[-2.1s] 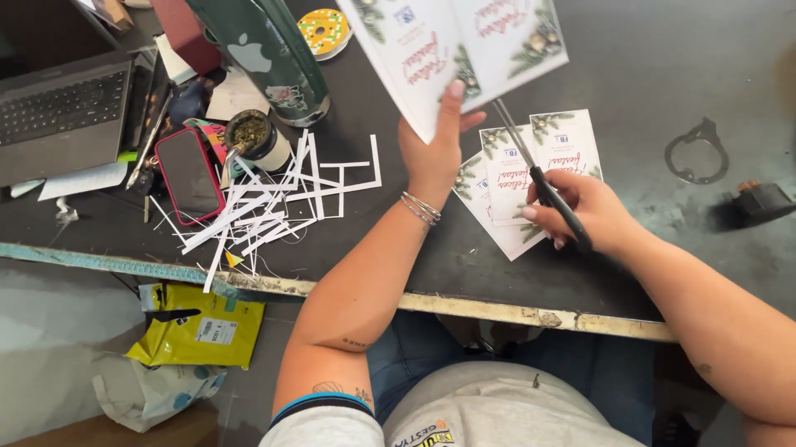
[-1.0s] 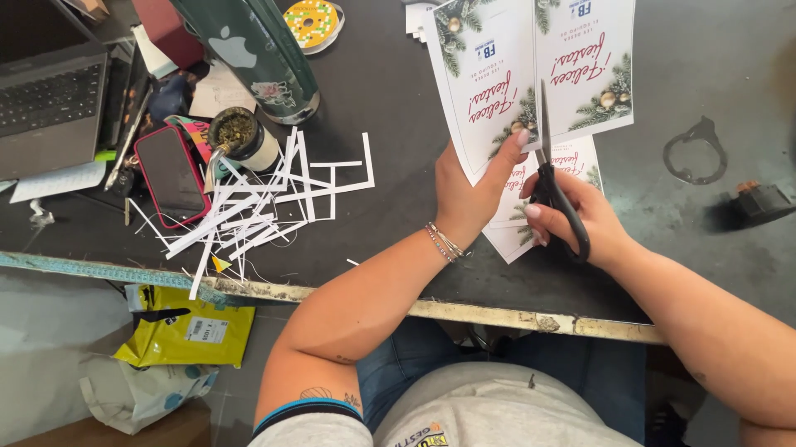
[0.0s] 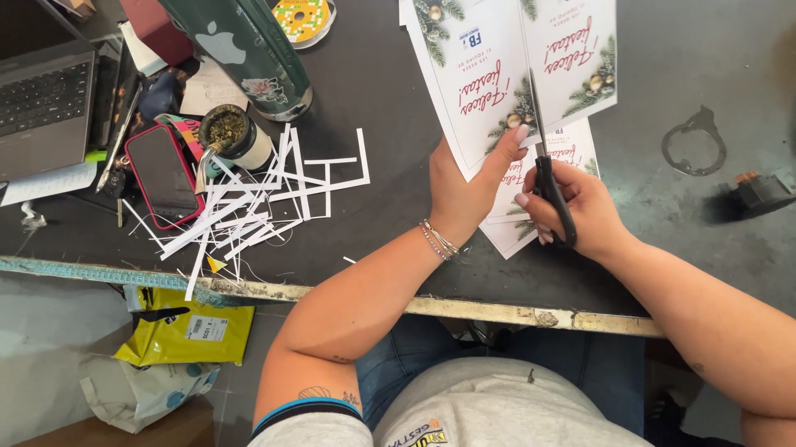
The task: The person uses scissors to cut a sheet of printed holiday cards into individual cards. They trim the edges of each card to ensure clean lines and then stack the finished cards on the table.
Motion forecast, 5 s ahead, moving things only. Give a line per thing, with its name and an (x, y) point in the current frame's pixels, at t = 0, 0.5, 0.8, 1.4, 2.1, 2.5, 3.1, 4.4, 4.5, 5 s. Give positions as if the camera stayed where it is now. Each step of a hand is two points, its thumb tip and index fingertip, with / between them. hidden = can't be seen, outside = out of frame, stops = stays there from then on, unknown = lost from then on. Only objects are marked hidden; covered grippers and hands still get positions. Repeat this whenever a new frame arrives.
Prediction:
black-handled scissors: (544, 161) (565, 161) (568, 162) (572, 170) (570, 165) (591, 151) (598, 155) (608, 144) (608, 145) (583, 137)
printed holiday card: (474, 70) (510, 84) (512, 81) (516, 94) (510, 92) (540, 107) (546, 119) (556, 128) (556, 129) (534, 120)
printed holiday card: (570, 42) (620, 63) (633, 68) (649, 77) (639, 74) (670, 102) (676, 104) (689, 126) (689, 127) (623, 94)
left hand: (520, 132)/(500, 117) (548, 145)/(512, 129) (549, 149)/(515, 125) (550, 165)/(516, 130) (545, 159)/(516, 128) (564, 175)/(531, 148) (573, 198)/(567, 159) (575, 206)/(574, 177) (574, 206)/(574, 177) (582, 205)/(544, 153)
right hand: (521, 200)/(524, 193) (531, 193)/(534, 186) (534, 196)/(539, 192) (535, 197)/(549, 207) (531, 192)/(552, 202) (556, 182)/(570, 213) (539, 194)/(559, 199) (552, 228)/(565, 226) (550, 231)/(563, 228) (540, 240)/(551, 236)

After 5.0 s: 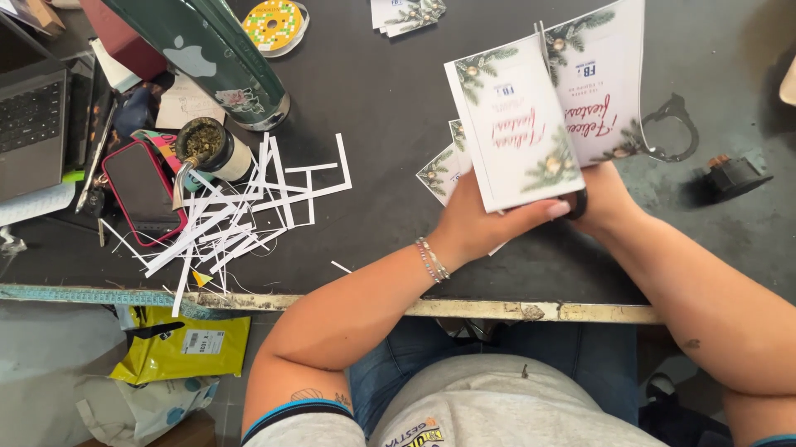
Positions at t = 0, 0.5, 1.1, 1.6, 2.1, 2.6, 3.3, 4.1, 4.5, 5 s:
black-handled scissors: (566, 130) (562, 166) (560, 186) (509, 180) (543, 180) (624, 79) (531, 123) (546, 108) (551, 106) (556, 105)
printed holiday card: (512, 119) (505, 184) (507, 204) (466, 200) (463, 190) (488, 197) (491, 199) (479, 203) (471, 198) (485, 110)
printed holiday card: (597, 89) (542, 122) (545, 136) (506, 132) (507, 108) (522, 141) (510, 158) (498, 166) (488, 202) (488, 202)
left hand: (564, 203)/(525, 151) (473, 143)/(481, 114) (478, 168)/(502, 134) (442, 162)/(454, 123) (437, 151)/(444, 102) (461, 158)/(468, 134) (466, 204)/(487, 136) (465, 231)/(495, 164) (473, 184)/(467, 167) (469, 112)/(448, 124)
right hand: (530, 236)/(541, 230) (512, 245)/(521, 237) (449, 215)/(461, 208) (532, 200)/(533, 206) (557, 214)/(553, 206) (585, 115)/(603, 109) (556, 158)/(547, 119) (536, 151)/(551, 122) (535, 150)/(551, 123) (530, 163)/(542, 127)

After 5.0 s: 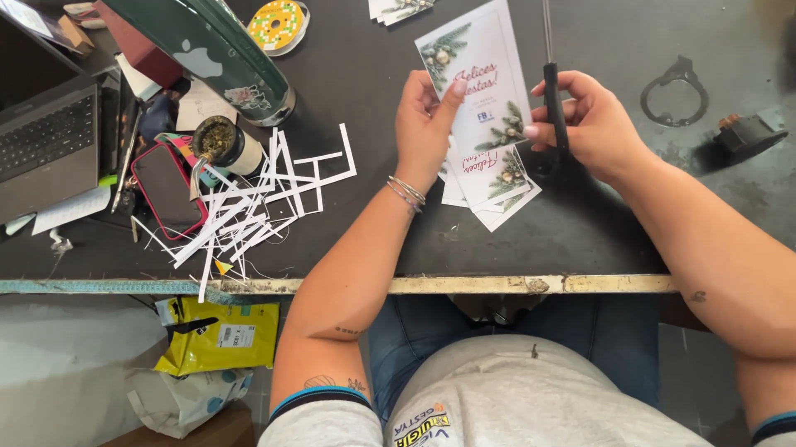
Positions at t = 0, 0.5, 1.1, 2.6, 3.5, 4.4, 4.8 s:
black-handled scissors: (550, 72) (586, 53) (545, 90) (511, 130) stops
printed holiday card: (478, 82) (490, 111) (418, 95) (418, 112) stops
left hand: (461, 85)/(443, 100) (518, 148)/(519, 138) (473, 98)/(483, 139) (479, 107)/(494, 132) stops
right hand: (527, 133)/(539, 96) (543, 114)/(567, 76) (517, 144)/(526, 121) (504, 173)/(495, 151) (506, 174)/(500, 154) (503, 171)/(501, 158) (504, 171)/(503, 160)

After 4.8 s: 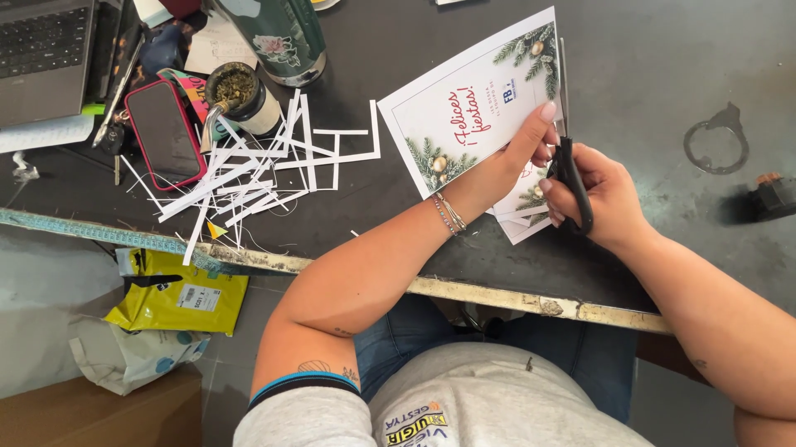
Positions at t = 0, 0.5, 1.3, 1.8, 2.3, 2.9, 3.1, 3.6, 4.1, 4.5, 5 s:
black-handled scissors: (565, 142) (564, 140) (565, 139) (571, 134) (610, 124) (623, 124) (623, 122) (618, 115) (572, 136) (576, 133) (581, 132)
printed holiday card: (474, 107) (473, 104) (471, 104) (476, 90) (522, 88) (545, 101) (543, 101) (530, 83) (495, 25) (511, 29) (516, 35)
left hand: (548, 115)/(553, 142) (547, 111)/(555, 139) (549, 115)/(557, 141) (534, 110)/(543, 136) (542, 114)/(543, 143) (551, 121)/(560, 136) (554, 122)/(560, 139) (535, 116)/(535, 144) (484, 54)/(464, 36) (505, 66)/(481, 43) (509, 72)/(485, 47)
right hand: (544, 184)/(546, 172) (545, 183)/(548, 168) (544, 182)/(547, 170) (550, 177)/(552, 165) (573, 162)/(576, 153) (582, 156)/(592, 156) (581, 156)/(591, 158) (580, 156)/(587, 154) (555, 176)/(555, 171) stops

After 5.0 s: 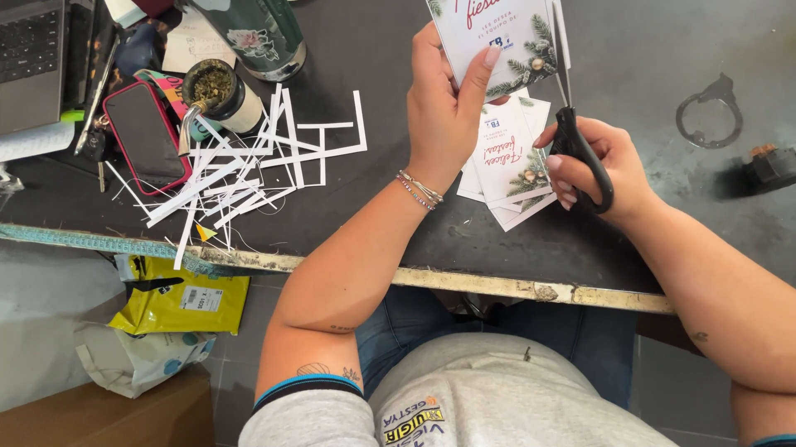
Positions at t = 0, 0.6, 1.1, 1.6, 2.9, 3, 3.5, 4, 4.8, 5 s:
black-handled scissors: (566, 113) (564, 113) (563, 113) (561, 112) (583, 110) (582, 111) (581, 110) (614, 101) stops
printed holiday card: (493, 15) (493, 19) (492, 22) (493, 23) (532, 34) (531, 34) (529, 33) (563, 55) stops
left hand: (487, 55)/(462, 30) (486, 56)/(459, 24) (485, 54)/(453, 15) (485, 54)/(443, 5) (523, 83)/(494, 30) (523, 83)/(492, 28) (521, 83)/(491, 28) (548, 111)/(524, 53) stops
right hand: (546, 159)/(542, 151) (546, 160)/(542, 152) (542, 159)/(544, 152) (540, 159)/(543, 154) (554, 147)/(556, 141) (554, 147)/(556, 141) (549, 145)/(553, 142) (573, 147)/(586, 141) (579, 149)/(580, 139) (577, 152)/(579, 140)

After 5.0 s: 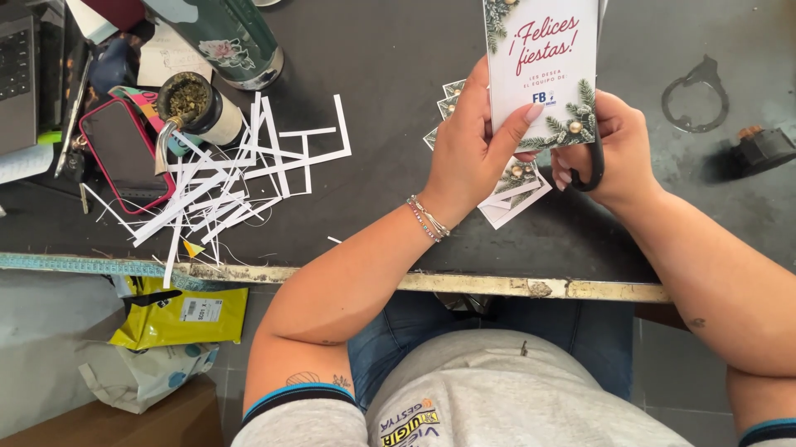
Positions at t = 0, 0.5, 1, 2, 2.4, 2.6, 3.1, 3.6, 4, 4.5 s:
black-handled scissors: (597, 97) (618, 87) (616, 86) (617, 57) (601, 70) (580, 85) (606, 68) (611, 65) stops
printed holiday card: (542, 52) (565, 69) (563, 67) (535, 23) outside (484, 3) (505, 7) (512, 12) stops
left hand: (532, 110)/(507, 50) (549, 128)/(529, 68) (547, 127)/(524, 66) (505, 92)/(449, 20) (441, 43)/(427, 24) (415, 33)/(388, 3) (424, 32)/outside (433, 36)/outside stops
right hand: (565, 146)/(567, 134) (561, 125)/(577, 128) (557, 129)/(573, 129) (580, 112)/(580, 106) (565, 125)/(566, 119) (552, 136)/(555, 132) (579, 126)/(569, 117) (585, 120)/(572, 111) stops

